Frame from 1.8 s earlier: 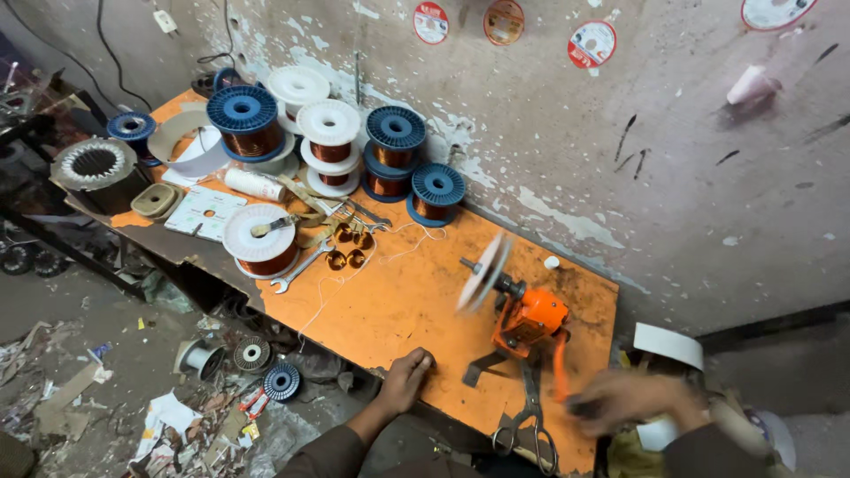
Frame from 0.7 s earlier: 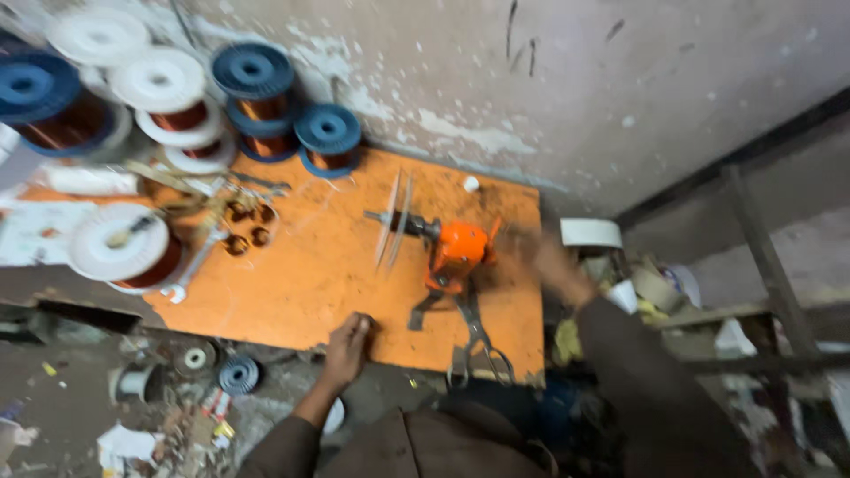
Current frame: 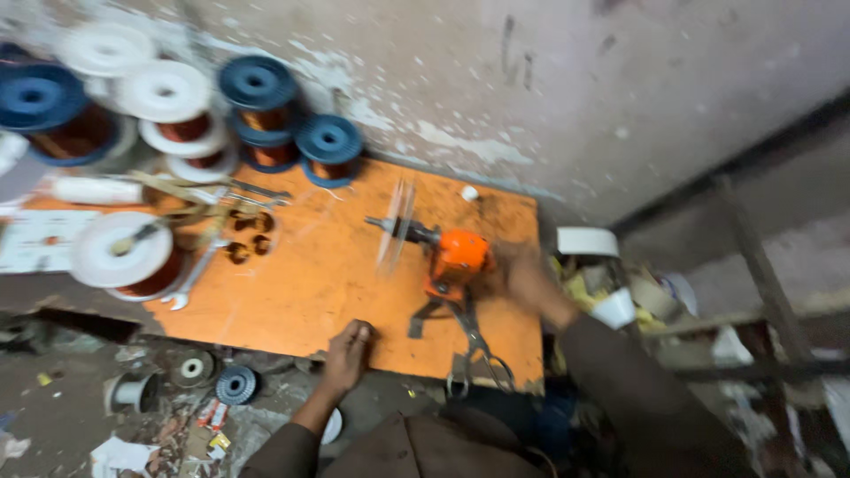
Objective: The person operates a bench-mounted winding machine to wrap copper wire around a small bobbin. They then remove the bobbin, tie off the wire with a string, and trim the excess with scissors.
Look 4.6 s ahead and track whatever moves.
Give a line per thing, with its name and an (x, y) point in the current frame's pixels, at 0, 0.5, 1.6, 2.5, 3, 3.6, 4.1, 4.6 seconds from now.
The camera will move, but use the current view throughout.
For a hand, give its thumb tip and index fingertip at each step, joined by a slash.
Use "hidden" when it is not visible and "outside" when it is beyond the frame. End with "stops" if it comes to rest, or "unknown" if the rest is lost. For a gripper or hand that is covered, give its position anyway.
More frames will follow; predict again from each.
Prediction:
orange winder crank with black grip: (494, 272) (518, 286) (510, 224) (470, 248) (478, 188) (498, 194) (468, 255) (507, 221)
bobbin with two white plates: (394, 226) (407, 220) (395, 206) (383, 184) (381, 179) (387, 180) (394, 185) (400, 201)
left hand: (367, 327)/(372, 335) (367, 325)/(370, 331) (364, 306)/(364, 315) (366, 266)/(362, 280) (358, 265)/(361, 273) (365, 268)/(366, 276) (367, 278)/(371, 284) (368, 301)/(368, 310)
right hand: (507, 279)/(502, 265) (544, 321)/(528, 310) (519, 251)/(508, 249) (488, 266)/(478, 264) (495, 201)/(493, 196) (516, 196)/(508, 191) (494, 269)/(483, 262) (509, 251)/(503, 240)

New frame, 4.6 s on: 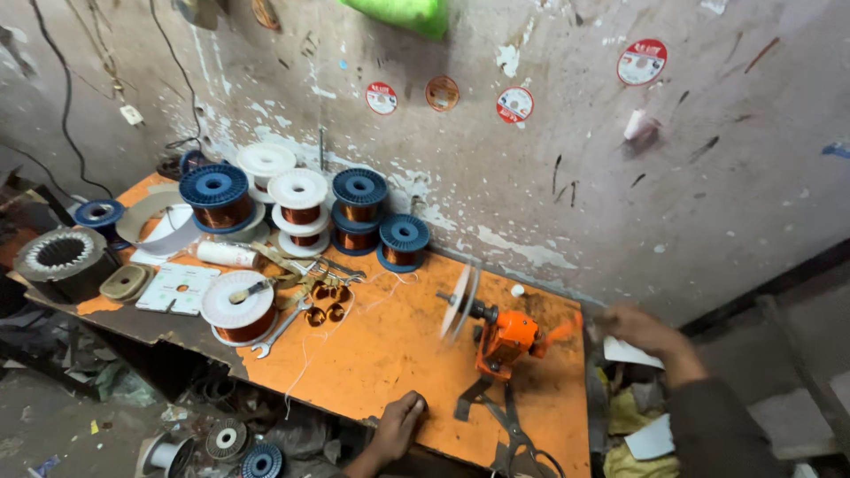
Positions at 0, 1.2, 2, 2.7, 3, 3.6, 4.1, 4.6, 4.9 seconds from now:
orange winder crank with black grip: (564, 331) (537, 405) (571, 371) (571, 371) (561, 408) (541, 388) (569, 375) (544, 379) (555, 335)
bobbin with two white plates: (461, 303) (458, 314) (461, 318) (460, 319) (460, 321) (460, 322) (457, 323) (460, 317) (459, 315)
left hand: (425, 398)/(423, 408) (422, 414)/(420, 423) (422, 420)/(421, 429) stops
right hand: (567, 362)/(560, 350) (560, 429)/(550, 415) (577, 401)/(576, 400) (585, 411)/(582, 403) (567, 423)/(553, 403) (559, 410)/(546, 386) (596, 417)/(587, 409) (554, 378)/(552, 365) (570, 358)/(571, 348)

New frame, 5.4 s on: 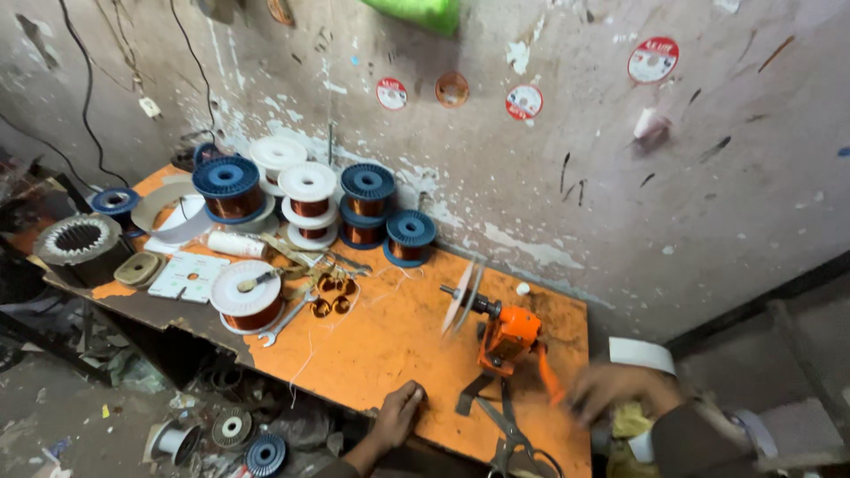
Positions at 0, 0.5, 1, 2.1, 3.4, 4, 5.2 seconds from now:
orange winder crank with black grip: (554, 385) (555, 335) (559, 369) (571, 315) (568, 342) (549, 383) (550, 323)
right hand: (585, 422)/(566, 417) (570, 413)/(566, 399) (584, 408)/(566, 400) (574, 349)/(569, 339) (592, 360)/(568, 357) (577, 409)/(563, 408) (569, 327)/(561, 323)

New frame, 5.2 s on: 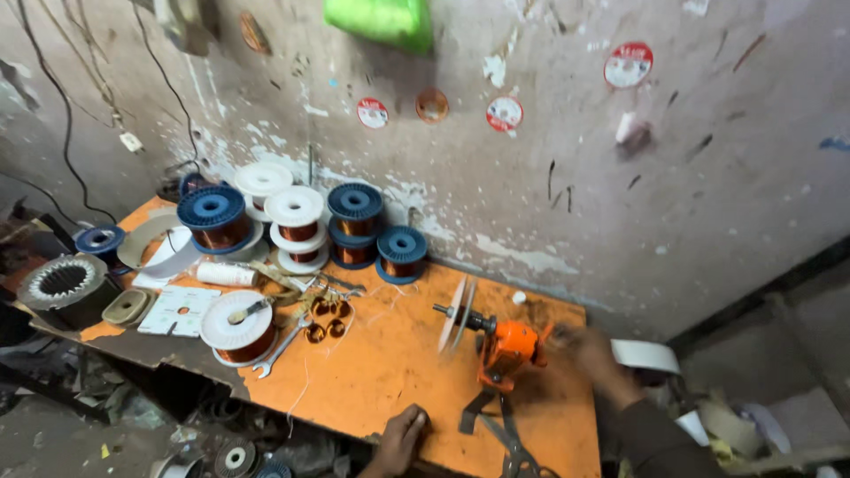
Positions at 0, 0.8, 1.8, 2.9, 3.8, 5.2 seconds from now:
orange winder crank with black grip: (549, 333) (544, 359) (560, 329) (543, 395) (564, 352) (554, 414)
right hand: (568, 337)/(560, 332) (557, 368)/(551, 342) (576, 342)/(574, 333) (573, 415)/(557, 398) (583, 358)/(584, 355) (589, 434)/(576, 422)

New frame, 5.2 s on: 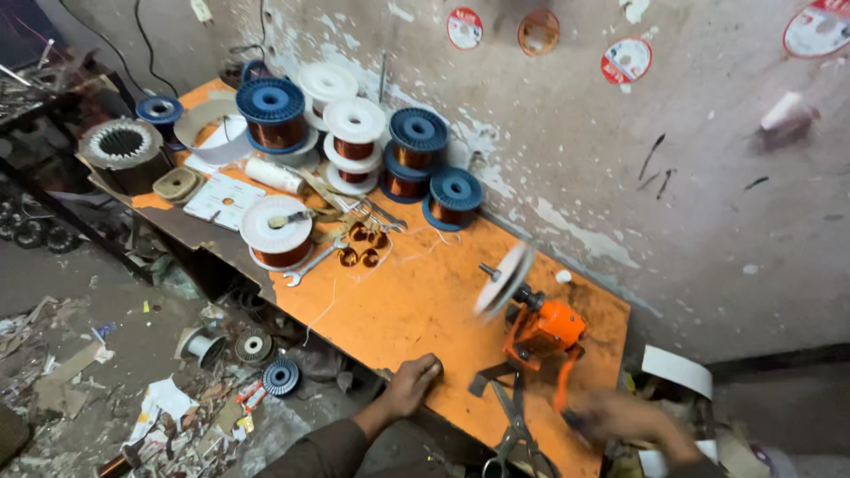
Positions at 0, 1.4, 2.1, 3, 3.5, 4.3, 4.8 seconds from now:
orange winder crank with black grip: (563, 396) (591, 328) (571, 391) (577, 356) stops
bobbin with two white plates: (505, 281) (507, 276) (513, 272) stops
large metal scissors: (517, 433) (517, 433) (517, 433) (517, 433) (526, 410) (568, 393) (568, 393)
left hand: (438, 367)/(434, 374) (441, 357)/(439, 366) (440, 357)/(438, 365) (445, 359)/(443, 364) (445, 358)/(443, 365) (415, 369)/(427, 348) (463, 267)/(462, 264)
right hand: (593, 425)/(583, 409) (593, 328)/(584, 326) (581, 430)/(578, 416) (570, 366)/(580, 345) (512, 424)/(509, 399) (462, 343)/(448, 335) (449, 360)/(432, 357)

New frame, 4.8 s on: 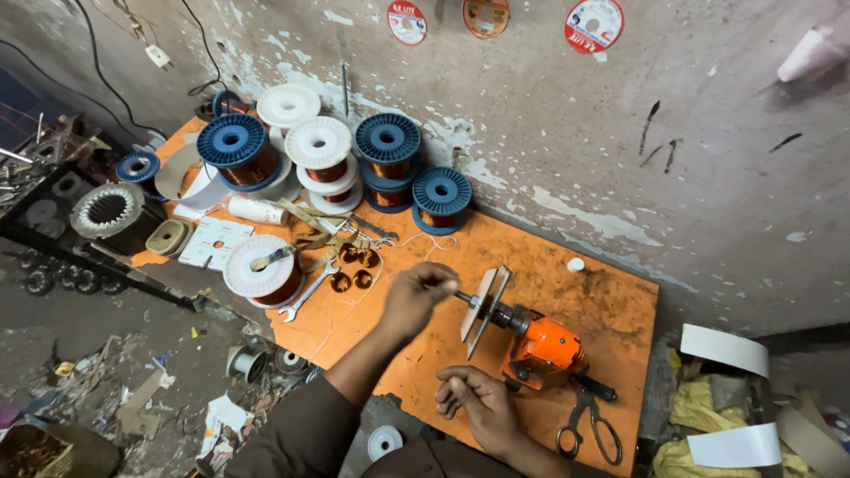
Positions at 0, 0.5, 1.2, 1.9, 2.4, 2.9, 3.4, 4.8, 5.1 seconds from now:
left hand: (456, 283)/(456, 279) (340, 243)/(336, 241) (451, 352)/(446, 350) (461, 389)/(458, 373) (476, 351)/(475, 349) (480, 387)/(477, 376) (472, 359)/(465, 351) (466, 364)/(455, 363) (464, 388)/(471, 377)
right hand: (457, 382)/(441, 378) (446, 378)/(430, 379) (445, 384)/(437, 392) (474, 352)/(465, 352) (474, 351)/(474, 364) (462, 370)/(451, 362) (483, 364)/(472, 366) (489, 353)/(482, 355) (486, 352)/(472, 350)

